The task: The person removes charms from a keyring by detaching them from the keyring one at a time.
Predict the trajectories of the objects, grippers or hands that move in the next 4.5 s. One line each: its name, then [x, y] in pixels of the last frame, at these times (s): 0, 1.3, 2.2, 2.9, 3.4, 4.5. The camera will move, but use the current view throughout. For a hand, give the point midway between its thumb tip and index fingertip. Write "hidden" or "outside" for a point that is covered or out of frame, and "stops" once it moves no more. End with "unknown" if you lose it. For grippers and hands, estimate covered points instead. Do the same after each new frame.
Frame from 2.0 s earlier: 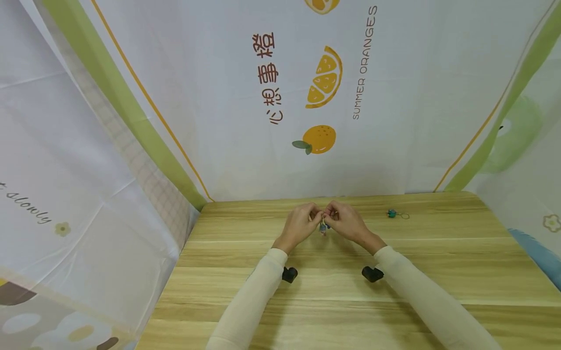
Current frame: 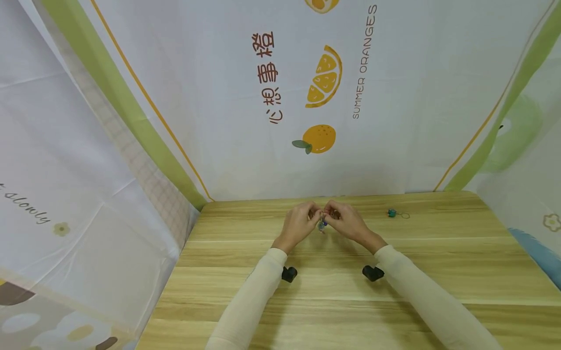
dark blue charm with ring: [324, 223] [325, 224] [322, 219] [335, 223] [345, 221] [370, 219]
right hand: [320, 217] [321, 214] [321, 215] [329, 211] [343, 208] [368, 207]

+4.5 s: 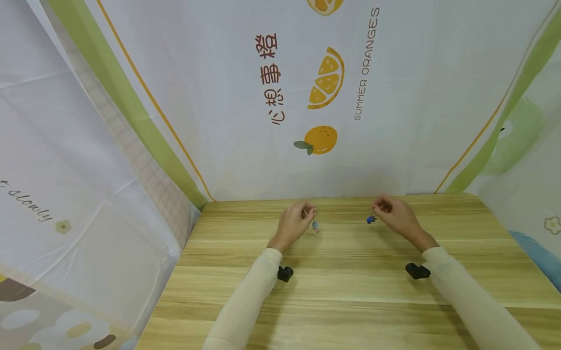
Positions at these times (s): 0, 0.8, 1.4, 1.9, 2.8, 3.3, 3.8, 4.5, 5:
dark blue charm with ring: [371, 220] [384, 221] [390, 219] [395, 222] [399, 218] [405, 221] stops
right hand: [369, 208] [384, 209] [393, 209] [400, 211] [410, 213] [417, 214] [424, 220] [425, 224] [421, 220]

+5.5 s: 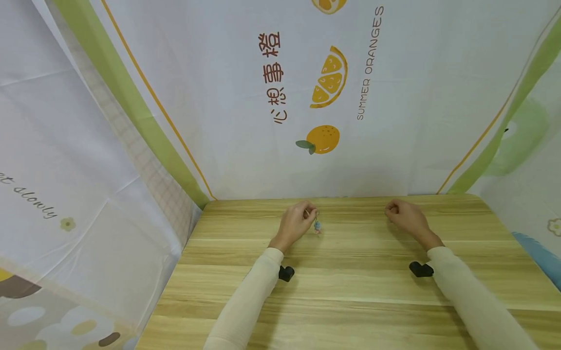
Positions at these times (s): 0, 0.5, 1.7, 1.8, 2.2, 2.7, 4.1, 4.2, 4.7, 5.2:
keyring with pale blue charm: [317, 224] [319, 223] [325, 223] [325, 223] [323, 220] [324, 219] [326, 220] [326, 220] [329, 221] [330, 222]
left hand: [313, 211] [316, 212] [319, 213] [319, 213] [319, 214] [319, 215] [318, 215] [318, 216] [320, 219] [322, 221]
right hand: [382, 212] [339, 216] [323, 221] stops

